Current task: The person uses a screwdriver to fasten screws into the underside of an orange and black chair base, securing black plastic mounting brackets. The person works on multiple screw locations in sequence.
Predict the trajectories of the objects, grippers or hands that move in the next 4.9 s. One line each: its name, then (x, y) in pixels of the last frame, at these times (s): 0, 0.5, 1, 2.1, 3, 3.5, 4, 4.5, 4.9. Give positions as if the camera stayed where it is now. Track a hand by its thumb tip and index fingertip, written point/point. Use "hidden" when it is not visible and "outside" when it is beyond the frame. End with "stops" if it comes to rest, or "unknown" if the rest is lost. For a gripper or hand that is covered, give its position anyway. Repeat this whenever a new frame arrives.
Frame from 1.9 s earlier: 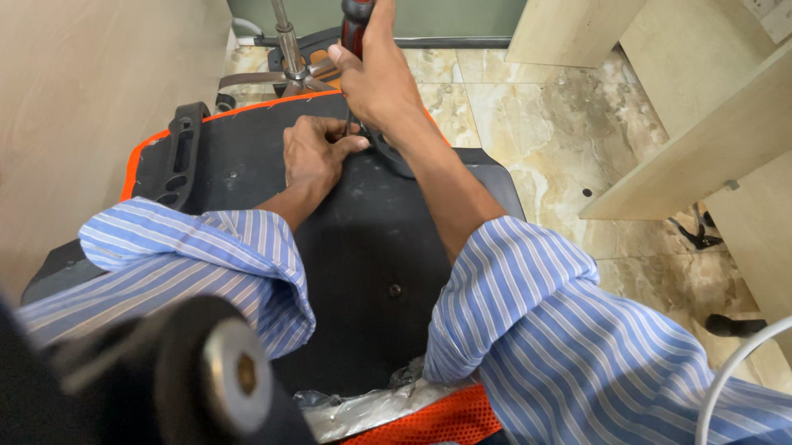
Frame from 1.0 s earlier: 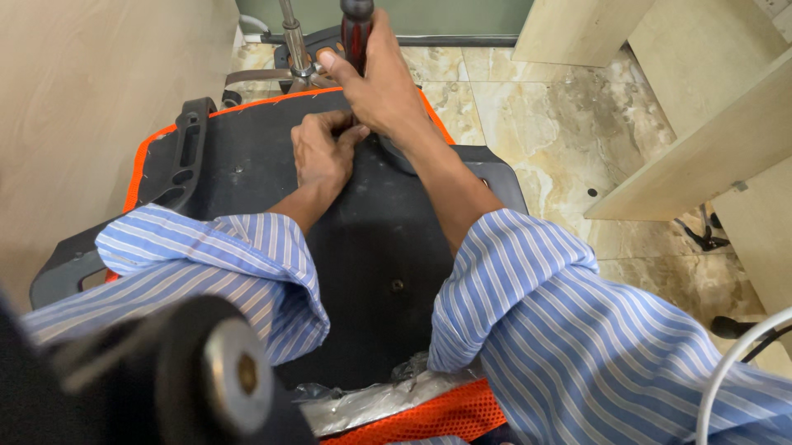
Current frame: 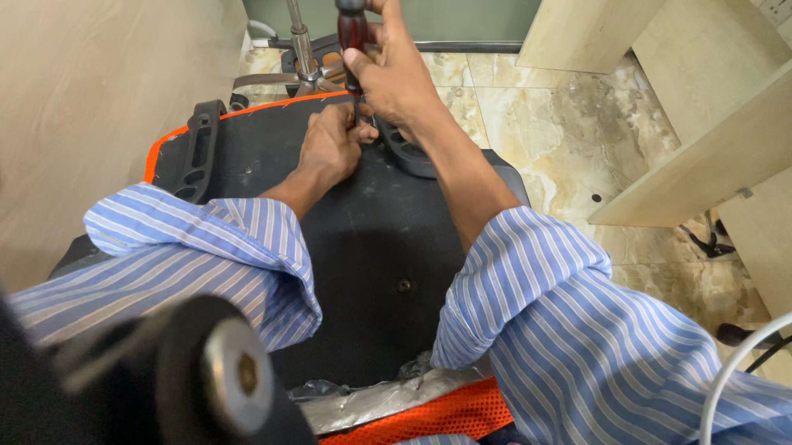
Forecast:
red and black screwdriver: (354, 56) (371, 57) (362, 58) (359, 58) (342, 53) (367, 53) (358, 53) (352, 55) (358, 52)
left hand: (363, 128)/(371, 119) (358, 131)/(369, 121) (364, 134)/(371, 119) (359, 133)/(366, 132) (354, 123)/(359, 114) (364, 120)/(356, 113) (360, 124)/(353, 120) (363, 126)/(357, 119) (368, 125)/(365, 111)
right hand: (343, 56)/(359, 2) (345, 55)/(379, 26) (345, 73)/(374, 36) (336, 77)/(363, 39) (343, 58)/(353, 20) (338, 61)/(375, 30) (333, 66)/(356, 35) (333, 74)/(370, 40) (336, 62)/(357, 23)

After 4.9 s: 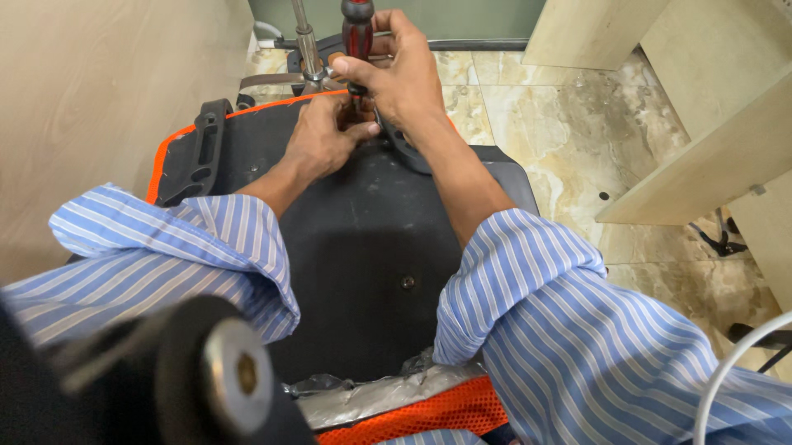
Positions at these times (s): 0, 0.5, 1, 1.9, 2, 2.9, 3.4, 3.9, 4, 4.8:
red and black screwdriver: (358, 54) (350, 54) (344, 53) (359, 50) (359, 54) (363, 45) (357, 45) (370, 37) (368, 37) (368, 45)
left hand: (368, 127)/(365, 113) (360, 125)/(362, 124) (362, 132)/(357, 126) (365, 131)/(360, 127) (363, 130)/(358, 129) (360, 142)/(357, 131) (362, 140)/(357, 130) (362, 136)/(358, 139) stops
right hand: (335, 64)/(356, 25) (333, 65)/(346, 19) (328, 60)/outside (334, 53)/(362, 10) (335, 59)/outside (361, 46)/(387, 5) (341, 60)/(380, 16) (349, 24)/(364, 21) (347, 30)/(367, 27) (341, 40)/outside

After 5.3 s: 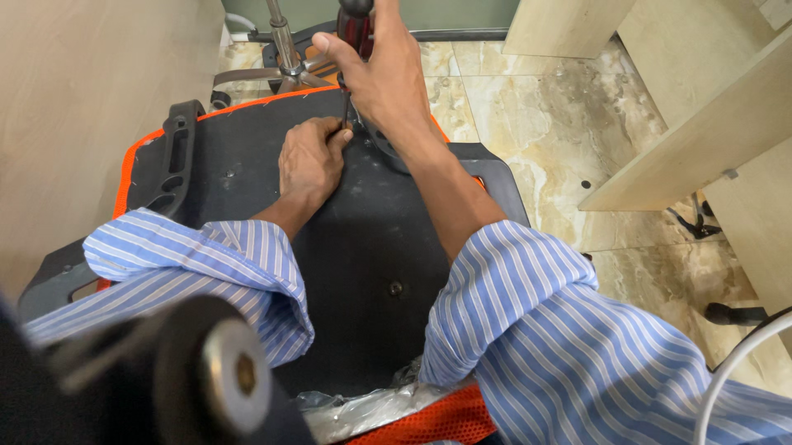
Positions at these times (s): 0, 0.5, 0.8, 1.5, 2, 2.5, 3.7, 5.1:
red and black screwdriver: (351, 40) (350, 39) (350, 40) (350, 41) (345, 36) (342, 31) (370, 33) (346, 46)
right hand: (324, 42)/(361, 2) (320, 46)/(355, 6) (320, 38)/outside (318, 42)/(353, 21) (317, 38)/(346, 5) (319, 36)/outside (349, 18)/(373, 6) (348, 7)/(359, 11)

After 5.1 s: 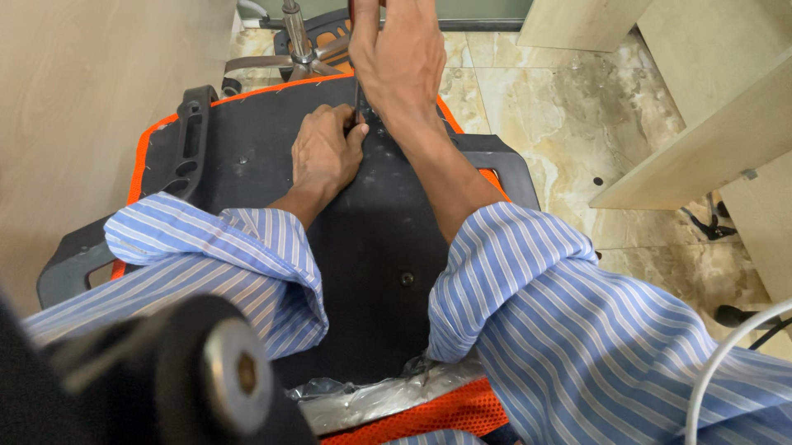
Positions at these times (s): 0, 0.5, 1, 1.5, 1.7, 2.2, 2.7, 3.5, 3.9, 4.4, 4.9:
red and black screwdriver: (358, 31) (361, 18) (360, 38) (368, 27) (367, 20) (347, 22) (366, 23) (361, 30) (354, 51) (351, 59) (360, 48)
right hand: outside outside/(362, 3) outside/(365, 8) outside/(368, 4) (338, 2)/(357, 7) (317, 12)/(336, 10) (337, 1)/(364, 11) (330, 15)/(361, 14) (346, 0)/(362, 8) (347, 5)/(365, 21) (346, 6)/(367, 23)

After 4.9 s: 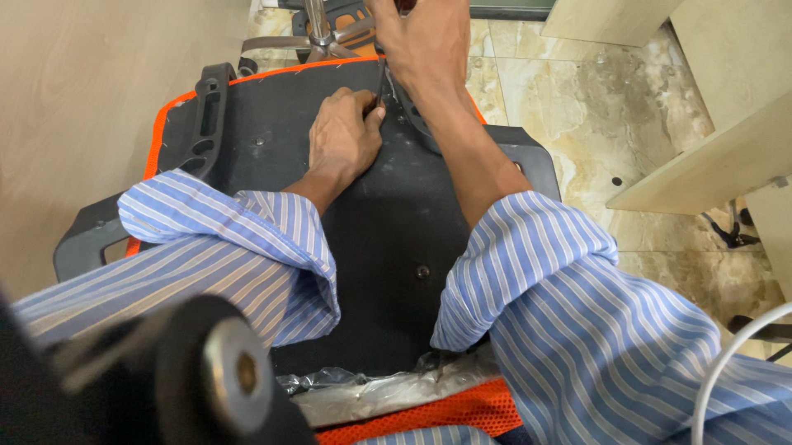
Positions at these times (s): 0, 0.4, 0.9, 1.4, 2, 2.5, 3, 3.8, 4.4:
red and black screwdriver: (386, 30) (379, 14) (394, 21) (407, 15) (381, 22) (382, 23) (383, 23) (382, 26) (379, 35)
right hand: outside/(394, 3) (349, 2)/(381, 0) outside/(398, 2) outside outside/(383, 3) unknown

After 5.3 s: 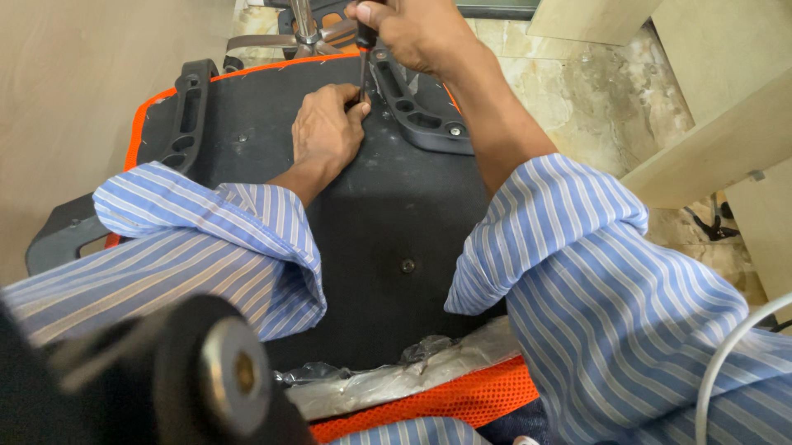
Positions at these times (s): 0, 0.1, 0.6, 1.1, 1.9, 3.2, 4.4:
red and black screwdriver: (366, 32) (371, 34) (354, 23) (361, 31) (344, 46) (286, 76) (255, 41)
orange and black chair seat with armrests: (353, 221) (353, 221) (353, 221) (353, 221) (347, 211) (330, 194) (268, 170)
left hand: (365, 105)/(364, 101) (366, 104)/(364, 98) (361, 104)/(361, 102) (361, 104)/(362, 108) (355, 97)/(348, 93) (320, 109)/(306, 104) (32, 110)/(40, 137)
right hand: (357, 6)/(362, 15) (360, 9)/(371, 15) (347, 13)/(360, 9) (350, 8)/(354, 14) (324, 43)/(337, 25) (279, 92)/(290, 56) (263, 21)/(304, 51)

